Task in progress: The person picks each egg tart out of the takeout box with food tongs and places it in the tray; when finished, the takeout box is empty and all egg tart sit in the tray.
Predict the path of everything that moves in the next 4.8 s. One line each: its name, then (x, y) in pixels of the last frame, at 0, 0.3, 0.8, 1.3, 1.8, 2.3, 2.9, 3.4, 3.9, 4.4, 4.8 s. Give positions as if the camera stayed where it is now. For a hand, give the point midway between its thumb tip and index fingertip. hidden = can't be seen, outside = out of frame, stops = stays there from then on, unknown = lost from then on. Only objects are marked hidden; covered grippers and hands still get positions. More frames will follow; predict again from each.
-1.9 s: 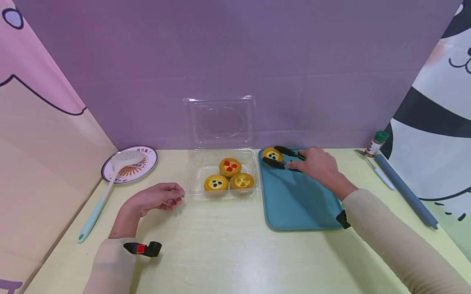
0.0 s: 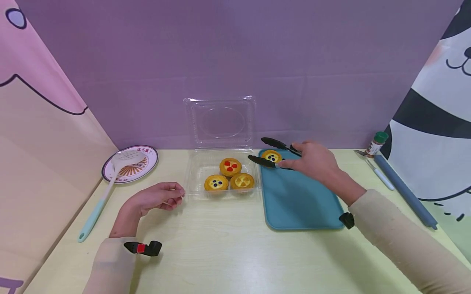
black food tongs: (281, 157) (271, 159) (261, 163) (257, 165) (252, 168) (250, 168) stops
right hand: (279, 155) (269, 158) (258, 162) (252, 163) (246, 167) (244, 165) (243, 168) (243, 170) (242, 165) stops

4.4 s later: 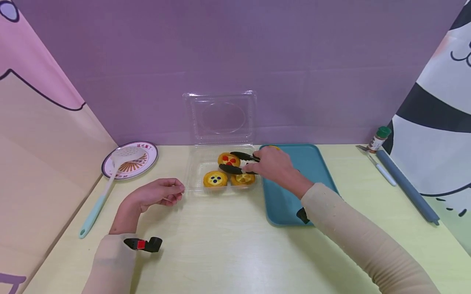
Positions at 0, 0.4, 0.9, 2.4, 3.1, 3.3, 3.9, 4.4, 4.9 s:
black food tongs: (248, 164) (248, 164) (249, 164) (257, 153) (293, 151) (305, 152) (318, 154) stops
egg tart with red fruit: (229, 162) (229, 161) (229, 161) (236, 148) (269, 144) (281, 145) (299, 149) (300, 152) (300, 154)
right hand: (241, 162) (242, 161) (242, 161) (252, 151) (288, 150) (299, 151) (312, 154) (313, 158) (311, 160)

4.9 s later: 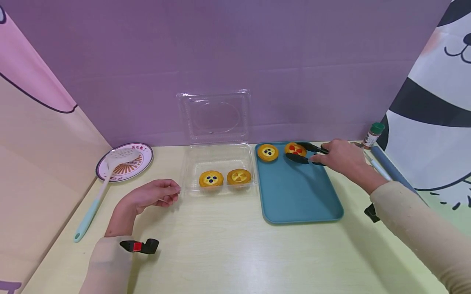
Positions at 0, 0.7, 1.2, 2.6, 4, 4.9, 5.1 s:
black food tongs: (313, 154) (312, 155) (312, 155) (312, 155) (272, 160) (245, 168) (242, 169)
right hand: (307, 157) (307, 155) (306, 155) (309, 153) (268, 157) (239, 165) (236, 165)

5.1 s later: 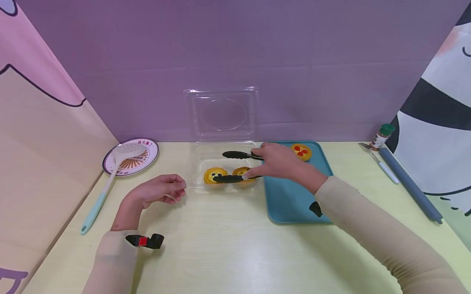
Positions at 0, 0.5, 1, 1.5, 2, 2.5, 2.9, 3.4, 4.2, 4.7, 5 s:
black food tongs: (247, 167) (240, 165) (234, 169) (233, 171) (232, 172) (231, 172) (231, 171) (235, 168) (256, 162) (278, 161) (287, 160)
egg tart with blueberries: (216, 176) (212, 171) (212, 171) (211, 171) (212, 171) (211, 170) (211, 168) (213, 165) (231, 157) (252, 152) (260, 151)
right hand: (241, 164) (234, 162) (229, 165) (228, 167) (225, 169) (224, 170) (225, 168) (230, 165) (251, 159) (275, 158) (283, 158)

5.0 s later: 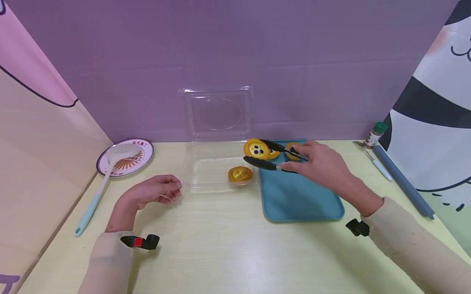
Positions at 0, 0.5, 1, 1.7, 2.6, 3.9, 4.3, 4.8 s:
black food tongs: (283, 159) (295, 160) (298, 167) (297, 173) (295, 175) (297, 173) stops
egg tart with blueberries: (256, 150) (270, 151) (276, 162) (275, 168) stops
right hand: (279, 157) (292, 159) (296, 165) (292, 171) (291, 174) (292, 171) stops

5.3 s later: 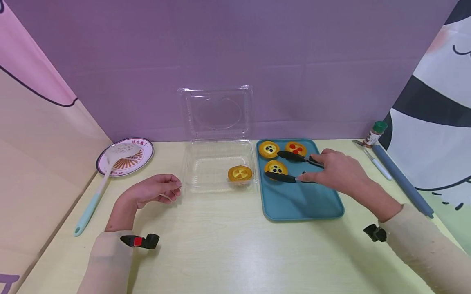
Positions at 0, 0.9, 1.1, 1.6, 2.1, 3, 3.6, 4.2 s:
black food tongs: (300, 169) (282, 160) (278, 162) (271, 161) (261, 164) (255, 162) (253, 166) (253, 167)
right hand: (297, 167) (276, 158) (271, 159) (264, 159) (255, 165) (248, 161) (246, 166) (246, 165)

